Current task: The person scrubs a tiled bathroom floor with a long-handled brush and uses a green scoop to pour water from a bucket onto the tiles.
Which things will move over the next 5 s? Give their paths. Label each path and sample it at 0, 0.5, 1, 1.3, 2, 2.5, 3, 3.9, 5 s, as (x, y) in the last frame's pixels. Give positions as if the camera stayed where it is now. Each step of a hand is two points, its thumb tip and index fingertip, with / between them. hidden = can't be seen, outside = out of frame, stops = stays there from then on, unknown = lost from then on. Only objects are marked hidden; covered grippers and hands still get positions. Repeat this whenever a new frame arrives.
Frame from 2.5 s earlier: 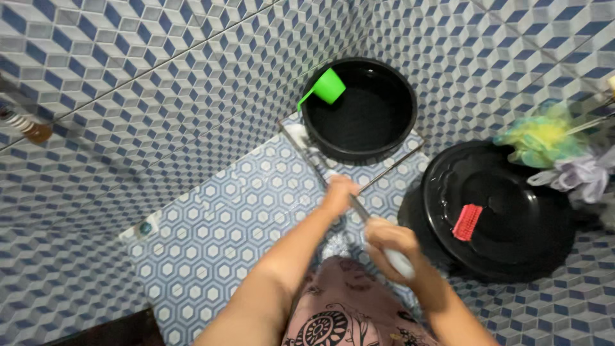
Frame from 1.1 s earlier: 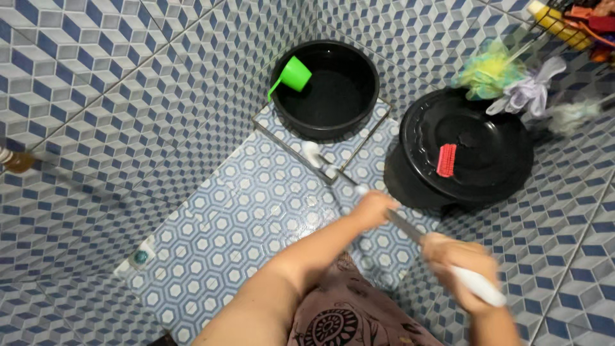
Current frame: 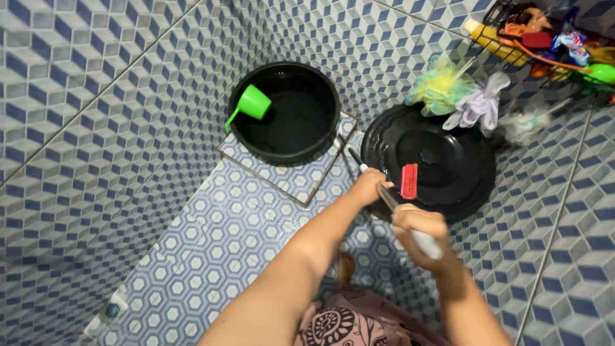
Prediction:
long-handled scrub brush: (379, 187) (402, 152) (407, 145) (385, 178) (197, 117) (189, 129) (192, 141) (142, 187) (248, 243)
green plastic scoop: (252, 103) (252, 103) (252, 103) (252, 103) (252, 103) (252, 103) (262, 101) (262, 123) (309, 195)
left hand: (392, 186)/(381, 188) (409, 156)/(398, 161) (417, 159)/(412, 155) (397, 179)/(393, 183) (203, 124)/(196, 125) (197, 141)/(196, 146) (199, 148)/(199, 153) (159, 178)/(160, 182) (258, 221)/(266, 226)
right hand: (394, 225)/(404, 232) (429, 173)/(435, 175) (444, 156)/(451, 163) (477, 182)/(492, 186) (261, 149)/(261, 142) (237, 133)/(238, 120) (258, 125)/(269, 117) (283, 151)/(283, 153) (308, 199)/(310, 201)

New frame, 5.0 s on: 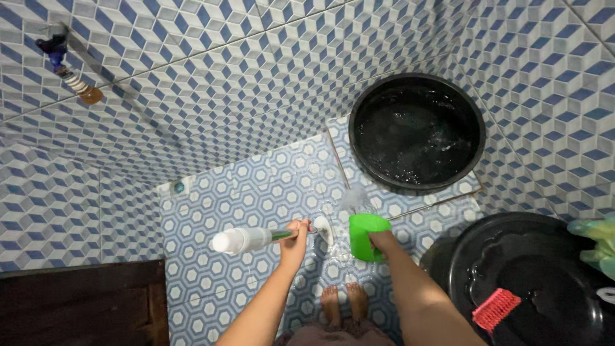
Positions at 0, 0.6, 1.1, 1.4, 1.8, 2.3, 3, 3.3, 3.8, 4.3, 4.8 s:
long-handled scrub brush: (285, 235) (298, 231) (264, 219) (259, 212) (272, 192) (264, 188) (243, 235) (219, 278) outside outside outside
green plastic scoop: (368, 236) (383, 246) (354, 220) (341, 192) (409, 131) (394, 155) (369, 142) (349, 162) (283, 233) (208, 336) (244, 256)
left hand: (306, 223)/(310, 232) (316, 220)/(319, 230) (284, 208)/(291, 215) (278, 197)/(287, 202) (287, 175)/(296, 184) (277, 170)/(287, 179) (260, 212)/(270, 217) (235, 252)/(246, 257) outside outside outside
right hand: (366, 231)/(366, 234) (385, 232)/(385, 236) (374, 211)/(373, 216) (363, 188)/(361, 195) (402, 168)/(409, 155) (389, 175)/(387, 176) (368, 164)/(370, 164) (353, 178)/(356, 181) (313, 236)/(312, 227) (255, 306)/(255, 300) (290, 256)/(280, 250)

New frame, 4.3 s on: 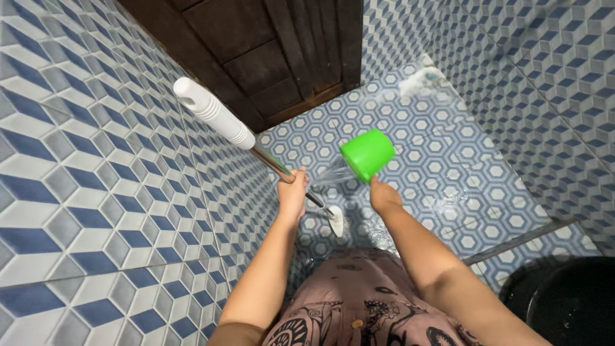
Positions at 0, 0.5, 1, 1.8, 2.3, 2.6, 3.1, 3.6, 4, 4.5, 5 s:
long-handled scrub brush: (282, 172) (335, 156) (459, 162) (515, 186) (437, 174) (377, 166) (283, 185) (269, 192) (297, 177) (343, 165) (367, 175)
green plastic scoop: (367, 155) (429, 168) (525, 257) outside (570, 305) (524, 253) (410, 187) (365, 159) (388, 142) outside (473, 257)
left hand: (303, 169)/(305, 176) (356, 159)/(353, 170) (477, 174)/(475, 181) (539, 194)/(529, 208) (468, 181)/(464, 191) (402, 171)/(401, 181) (302, 180)/(303, 192) (286, 186)/(289, 195) (315, 175)/(317, 183) (360, 168)/(360, 181) (379, 182)/(381, 188)
right hand: (375, 183)/(376, 182) (421, 207)/(423, 196) (492, 274)/(501, 268) (526, 329)/(531, 331) (544, 315)/(542, 312) (511, 275)/(511, 270) (405, 211)/(408, 207) (366, 186)/(367, 187) (388, 186)/(387, 176) (569, 258)/(595, 269) (383, 190)/(393, 154)

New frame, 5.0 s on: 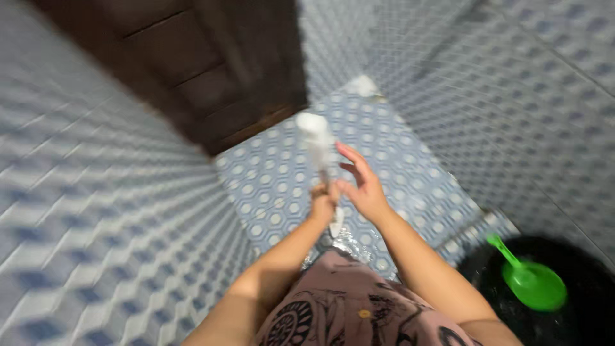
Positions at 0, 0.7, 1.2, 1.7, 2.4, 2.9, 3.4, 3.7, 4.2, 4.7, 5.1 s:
long-handled scrub brush: (325, 180) (269, 225) (255, 187) (272, 215) (257, 205) (262, 199) (236, 188) (262, 194) (253, 186) (282, 208) (254, 181)
left hand: (336, 184)/(338, 190) (276, 213)/(276, 221) (270, 197)/(258, 185) (288, 205)/(286, 210) (275, 197)/(277, 196) (281, 195)/(279, 197) (256, 183)/(253, 186) (283, 188)/(282, 191) (272, 180)/(269, 185) (304, 202)/(298, 212) (272, 175)/(268, 178)
right hand: (337, 185)/(343, 152) (263, 231)/(271, 237) (266, 190)/(266, 192) (276, 223)/(284, 226) (254, 217)/(265, 219) (267, 200)/(276, 204) (239, 209)/(240, 209) (260, 203)/(268, 202) (253, 200)/(259, 202) (281, 213)/(294, 217) (253, 200)/(252, 201)

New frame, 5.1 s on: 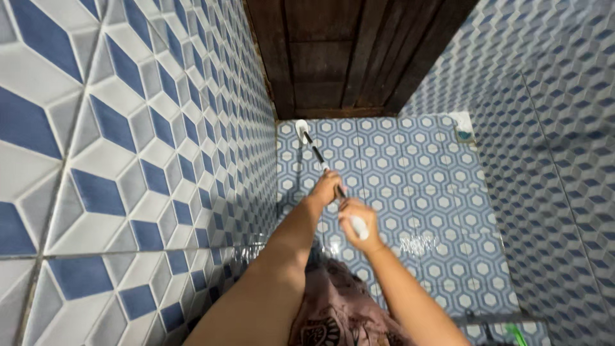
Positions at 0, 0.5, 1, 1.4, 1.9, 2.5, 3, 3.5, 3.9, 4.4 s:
long-handled scrub brush: (336, 187) (374, 245) (350, 201) (369, 241) (377, 230) (339, 196) (380, 242) (389, 238) (380, 222) (423, 263)
left hand: (347, 184)/(342, 184) (380, 240)/(374, 243) (358, 201)/(356, 203) (379, 234)/(370, 237) (384, 226)/(383, 228) (345, 195)/(346, 194) (390, 232)/(380, 237) (381, 239)/(383, 237) (378, 226)/(377, 221) (411, 240)/(409, 247)
right hand: (341, 217)/(341, 218) (404, 272)/(413, 283) (362, 231)/(365, 235) (383, 273)/(392, 282) (397, 265)/(408, 273) (344, 227)/(350, 232) (404, 275)/(412, 288) (410, 269)/(422, 282) (397, 255)/(402, 267) (459, 302)/(471, 313)

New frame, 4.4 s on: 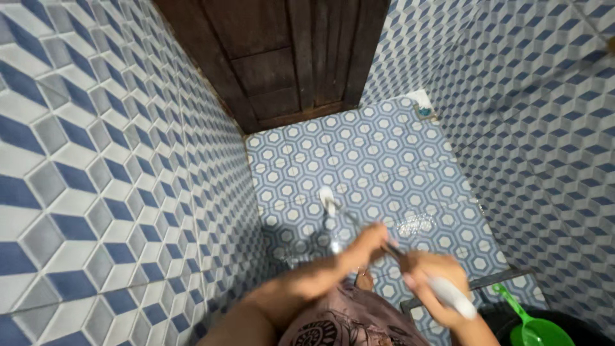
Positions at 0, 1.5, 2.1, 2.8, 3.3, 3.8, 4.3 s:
long-handled scrub brush: (386, 246) (401, 193) (378, 179) (396, 172) (442, 190) (430, 166) (419, 159)
left hand: (381, 225)/(380, 232) (398, 198)/(395, 195) (386, 183)/(381, 183) (397, 178)/(400, 177) (429, 197)/(436, 194) (425, 177)/(425, 173) (412, 172)/(410, 167)
right hand: (405, 278)/(417, 286) (433, 212)/(436, 215) (397, 208)/(401, 207) (415, 194)/(419, 197) (484, 189)/(487, 200) (465, 174)/(465, 178) (443, 171)/(444, 177)

